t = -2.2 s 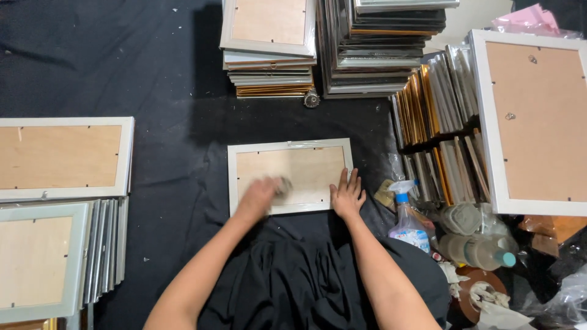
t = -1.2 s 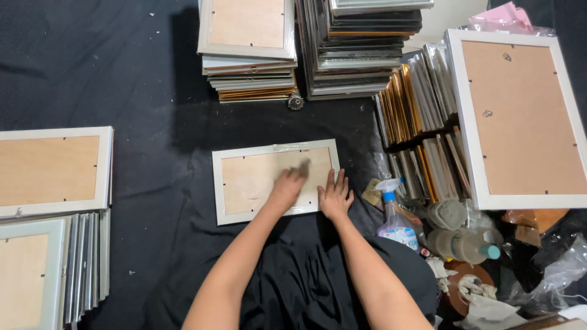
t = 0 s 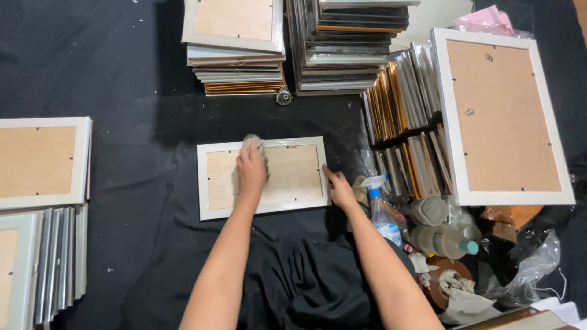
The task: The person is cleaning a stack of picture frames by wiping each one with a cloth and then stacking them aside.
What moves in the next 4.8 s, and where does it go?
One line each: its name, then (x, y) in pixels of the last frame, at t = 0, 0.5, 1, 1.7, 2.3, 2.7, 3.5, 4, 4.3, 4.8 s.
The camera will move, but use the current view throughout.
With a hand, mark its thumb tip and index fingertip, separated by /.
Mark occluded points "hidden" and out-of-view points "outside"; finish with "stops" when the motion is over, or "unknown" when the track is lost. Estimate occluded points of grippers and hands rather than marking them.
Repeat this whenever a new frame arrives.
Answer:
gray-beige wiping cloth: (254, 145) (295, 142) (315, 130) (323, 167) (266, 212) (323, 203) (258, 211) (322, 162) (321, 145) (314, 131)
left hand: (263, 159)/(252, 142) (291, 156)/(294, 145) (312, 147)/(316, 134) (313, 183)/(323, 173) (255, 220)/(264, 215) (326, 209)/(332, 206) (248, 216)/(261, 211) (313, 167)/(321, 165) (309, 162)/(323, 148) (307, 160)/(316, 140)
right hand: (331, 185)/(323, 166) (329, 186)/(325, 167) (331, 186)/(334, 164) (327, 185)/(342, 162) (327, 183)/(339, 160) stops

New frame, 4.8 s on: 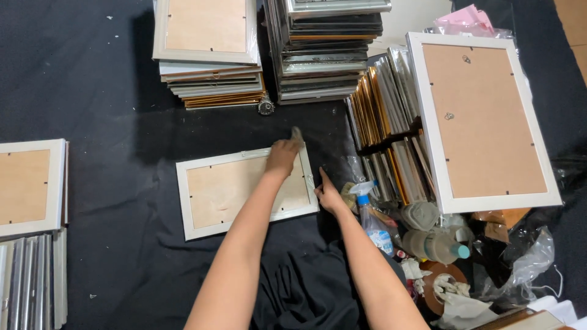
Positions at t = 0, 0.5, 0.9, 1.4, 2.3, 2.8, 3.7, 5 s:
gray-beige wiping cloth: (295, 138) (304, 165) (306, 196) (268, 144) (284, 210) (240, 145) (258, 200) (200, 236)
left hand: (290, 168)/(298, 147) (304, 155)/(301, 161) (295, 210)/(305, 203) (262, 167)/(267, 157) (269, 220)/(282, 212) (236, 156)/(239, 145) (246, 217)/(255, 211) (186, 252)/(202, 238)

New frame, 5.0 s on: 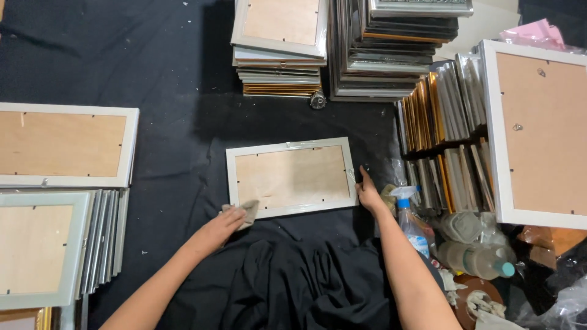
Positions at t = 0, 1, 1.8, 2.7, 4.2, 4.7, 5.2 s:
white picture frame with wooden backing: (293, 178) (292, 178) (292, 182) (290, 191) (300, 195) stops
gray-beige wiping cloth: (245, 214) (310, 193) (355, 180) (351, 200) (316, 164) (304, 161) (239, 160)
left hand: (231, 227)/(246, 215) (250, 183)/(236, 172) (243, 189)/(231, 180) (229, 169)/(228, 172) (236, 173)/(238, 179) (231, 175)/(234, 183) (228, 175)/(235, 183)
right hand: (355, 185)/(361, 165) (307, 179)/(318, 175) (344, 185)/(360, 172) (355, 194)/(366, 188) (313, 171)/(312, 154) (305, 166)/(305, 151) (246, 166)/(240, 152)

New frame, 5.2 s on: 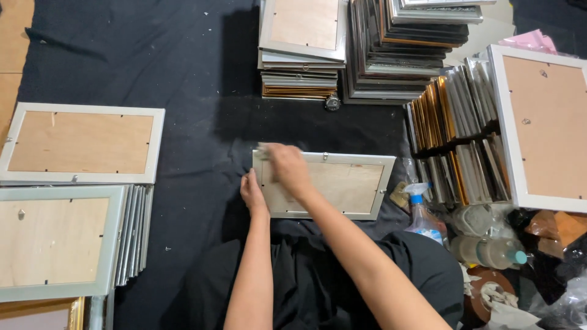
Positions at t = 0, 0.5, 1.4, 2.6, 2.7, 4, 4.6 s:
gray-beige wiping cloth: (266, 151) (253, 154) (365, 182) (353, 163) (316, 163) (357, 200) (365, 166)
left hand: (252, 168)/(258, 175) (252, 170)/(258, 180) (253, 170)/(258, 176) (254, 171)/(259, 177) (252, 170)/(258, 176) (253, 167)/(257, 179) (276, 208)/(261, 216)
right hand: (272, 158)/(268, 144) (260, 160)/(248, 145) (385, 168)/(380, 151) (334, 163)/(330, 148) (284, 159)/(276, 145) (383, 179)/(390, 177) (369, 116)/(378, 122)

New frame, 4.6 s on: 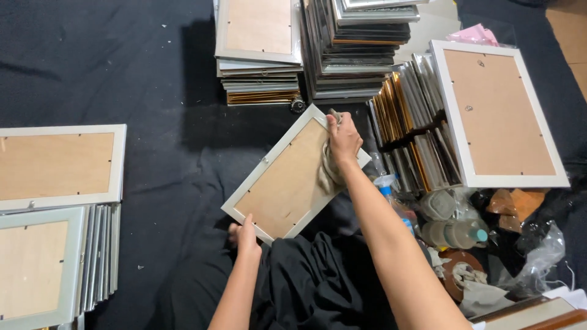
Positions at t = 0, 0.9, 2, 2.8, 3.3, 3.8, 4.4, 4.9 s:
white picture frame with wooden backing: (295, 178) (277, 187) (279, 187) (274, 189) (279, 186) (282, 190) (284, 191) (279, 166)
gray-beige wiping cloth: (329, 163) (312, 151) (273, 118) (287, 140) (263, 116) (288, 127) (331, 164) (312, 156)
left hand: (249, 213)/(235, 223) (261, 150)/(254, 148) (257, 154)/(253, 154) (246, 159)/(244, 160) (260, 156)/(258, 157) (264, 157)/(261, 157) (263, 157)/(260, 159) (241, 142)/(240, 146)
right hand: (327, 115)/(337, 120) (317, 143)/(317, 133) (270, 119)/(269, 103) (288, 137)/(289, 123) (264, 112)/(271, 109) (282, 119)/(285, 114) (337, 155)/(343, 148) (313, 138)/(316, 137)

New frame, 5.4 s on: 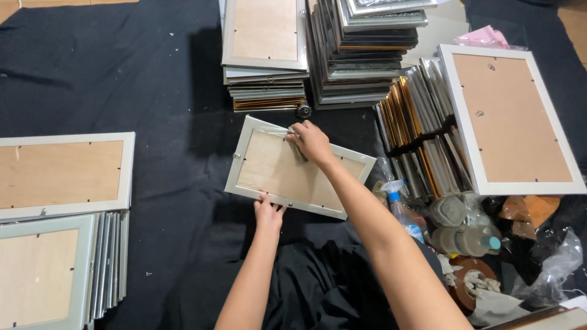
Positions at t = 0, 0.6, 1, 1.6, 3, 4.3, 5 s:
white picture frame with wooden backing: (299, 170) (294, 181) stops
gray-beige wiping cloth: (296, 142) (277, 158) (267, 157) (232, 159) (289, 158) (306, 167) (260, 160)
left hand: (260, 191)/(258, 192) (227, 159)/(232, 162) (231, 168)/(232, 171) (216, 172)/(231, 170) (217, 170)/(228, 170) (220, 171)/(228, 173) (224, 170)/(231, 170)
right hand: (289, 136)/(292, 130) (268, 152)/(273, 142) (259, 161)/(261, 146) (226, 162)/(231, 146) (286, 149)/(286, 145) (308, 154)/(308, 143) (255, 151)/(256, 143)

